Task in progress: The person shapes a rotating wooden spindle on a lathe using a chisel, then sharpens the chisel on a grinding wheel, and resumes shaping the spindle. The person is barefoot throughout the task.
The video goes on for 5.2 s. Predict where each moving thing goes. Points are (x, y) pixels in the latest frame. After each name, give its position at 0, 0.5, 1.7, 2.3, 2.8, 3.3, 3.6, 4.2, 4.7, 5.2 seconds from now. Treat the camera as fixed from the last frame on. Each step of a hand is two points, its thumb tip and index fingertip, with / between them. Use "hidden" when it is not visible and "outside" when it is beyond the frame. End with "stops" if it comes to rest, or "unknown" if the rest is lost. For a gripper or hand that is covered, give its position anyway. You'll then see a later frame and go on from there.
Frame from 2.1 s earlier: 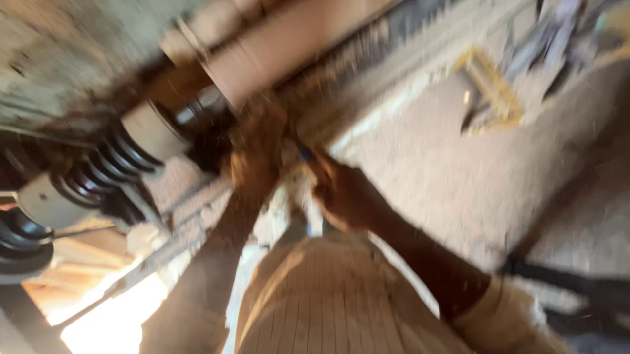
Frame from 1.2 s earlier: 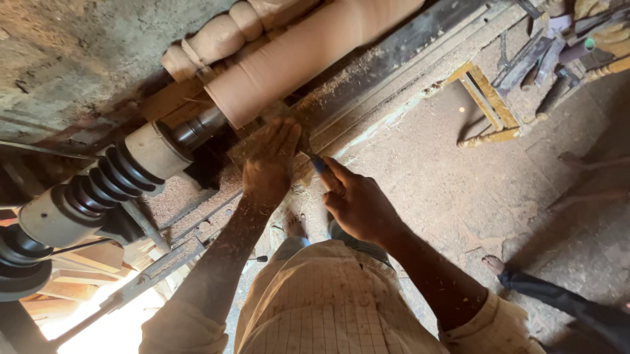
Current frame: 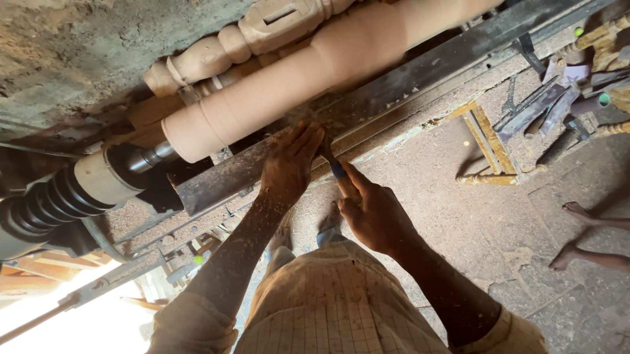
wide flat chisel with blue collar: (331, 159) (345, 152) (343, 150) (347, 153) (334, 162) (318, 173) (311, 178) (295, 185) (279, 192) (263, 203)
left hand: (314, 145)/(320, 132) (329, 137)/(334, 124) (329, 140)/(333, 125) (331, 142)/(335, 124) (319, 148)/(323, 134) (303, 159)/(305, 141) (293, 166)/(299, 147) (278, 170)/(282, 153) (263, 177)/(265, 161) (246, 186)/(249, 168)
right hand: (339, 203)/(346, 157) (354, 196)/(359, 149) (353, 194)/(361, 153) (357, 198)/(361, 152) (344, 210)/(350, 161) (326, 221)/(333, 170) (319, 227)/(325, 173) (302, 236)/(309, 181) (284, 242)/(292, 188) (266, 252)/(275, 197)

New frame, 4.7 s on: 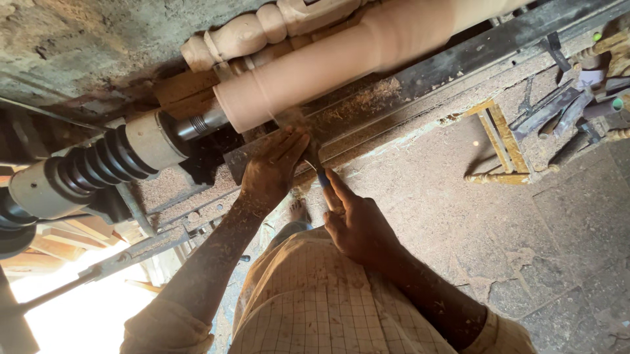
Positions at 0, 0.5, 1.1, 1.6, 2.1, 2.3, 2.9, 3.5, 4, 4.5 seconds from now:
wide flat chisel with blue collar: (319, 169) (303, 179) (283, 185) (301, 175) (345, 158) (355, 150) (382, 131) (390, 131) (391, 131) (385, 130)
left hand: (301, 154)/(305, 138) (284, 162)/(290, 144) (273, 162)/(276, 151) (290, 159)/(292, 144) (331, 143)/(334, 124) (343, 139)/(345, 119) (364, 123)/(370, 102) (375, 122)/(379, 101) (373, 122)/(375, 104) (367, 123)/(369, 103)
right hand: (325, 216)/(334, 165) (307, 226)/(317, 173) (284, 231)/(293, 173) (308, 223)/(315, 171) (352, 201)/(359, 153) (364, 195)/(371, 148) (396, 172)/(399, 128) (402, 173)/(407, 129) (404, 173)/(406, 127) (404, 171)/(402, 126)

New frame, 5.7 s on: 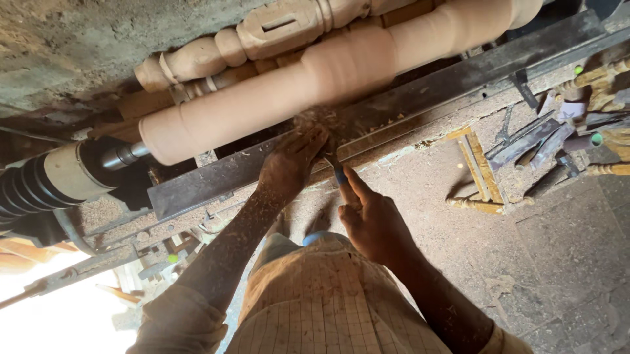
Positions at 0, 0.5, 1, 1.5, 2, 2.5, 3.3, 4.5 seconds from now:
wide flat chisel with blue collar: (335, 164) (365, 201) (437, 215) (404, 230) (361, 208) (338, 168) (310, 178) (264, 200)
left hand: (322, 154)/(326, 133) (306, 156)/(282, 110) (294, 90)/(276, 59) (277, 74)/(273, 57) (287, 163)/(296, 135) (322, 151)/(330, 139) (293, 159)/(303, 149) (247, 181)/(258, 167)
right hand: (340, 210)/(351, 163) (379, 241)/(378, 204) (433, 258)/(448, 232) (408, 271)/(419, 245) (369, 255)/(375, 221) (341, 211)/(352, 169) (309, 222)/(324, 179) (262, 246)/(277, 198)

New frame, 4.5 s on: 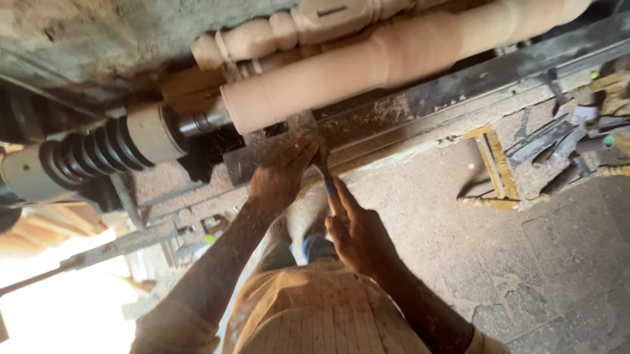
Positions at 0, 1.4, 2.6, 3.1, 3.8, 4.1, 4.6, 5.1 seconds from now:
wide flat chisel with blue collar: (326, 175) (285, 190) (435, 255) (486, 236) (420, 176) (406, 170) (396, 159) (387, 158)
left hand: (305, 157)/(319, 143) (267, 167)/(277, 156) (310, 135)/(334, 133) (290, 102)/(325, 63) (373, 157)/(375, 149) (391, 158)/(407, 140) (384, 153)/(400, 129) (380, 155)/(395, 127)
right hand: (327, 218)/(340, 173) (282, 236)/(300, 190) (425, 289)/(436, 273) (491, 269)/(498, 252) (428, 217)/(434, 188) (401, 210)/(415, 182) (383, 199)/(409, 167) (369, 200)/(398, 166)

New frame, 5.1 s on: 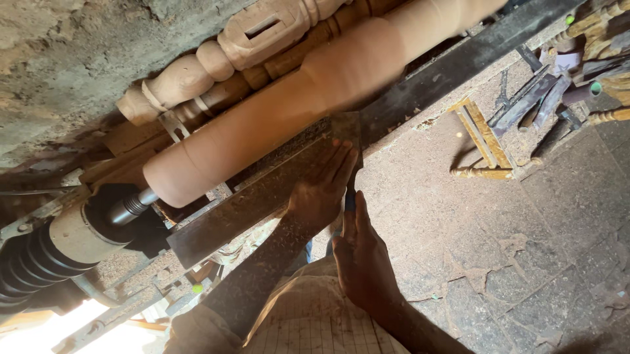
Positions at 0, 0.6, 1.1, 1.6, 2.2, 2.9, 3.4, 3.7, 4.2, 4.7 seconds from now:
wide flat chisel with blue collar: (350, 187) (347, 190) (345, 189) (344, 189) (342, 188) (423, 225) (489, 177) (518, 123) (524, 109) (524, 111)
left hand: (345, 181)/(352, 151) (346, 181)/(353, 150) (342, 181)/(350, 150) (342, 180)/(349, 151) (341, 176)/(349, 151) (355, 231)/(358, 211) (402, 190)/(394, 177) (415, 202)/(406, 191) (455, 181)/(441, 174) (465, 163)/(451, 157)
right hand: (338, 241)/(363, 193) (330, 240)/(359, 196) (327, 238)/(359, 193) (326, 238)/(355, 193) (322, 234)/(354, 185) (425, 267)/(425, 253) (490, 186)/(487, 195) (517, 120)/(510, 130) (520, 95)/(529, 96) (500, 81)/(508, 89)

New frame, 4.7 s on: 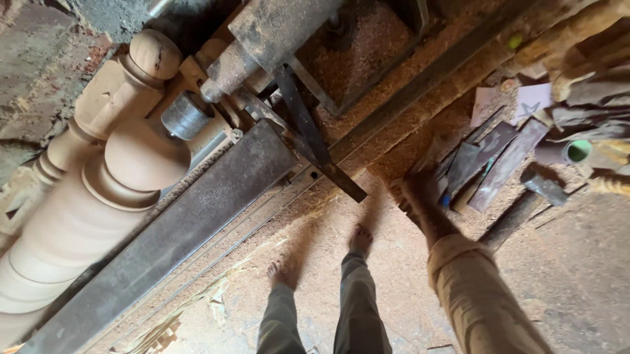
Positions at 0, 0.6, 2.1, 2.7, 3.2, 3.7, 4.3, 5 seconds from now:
long narrow pointed steel chisel: (305, 149) (323, 99) (477, 340) (433, 336) (338, 345) outside outside outside
dark flat steel turning tool: (301, 116) (296, 95) (405, 195) (440, 156) (440, 156) hidden hidden hidden
left hand: (316, 297)/(314, 276) (314, 305)/(309, 283) (389, 233)/(384, 234) (419, 235)/(419, 227) outside/(287, 334) outside outside outside
right hand: (401, 155)/(426, 157) (314, 139)/(328, 124) outside outside outside outside outside outside

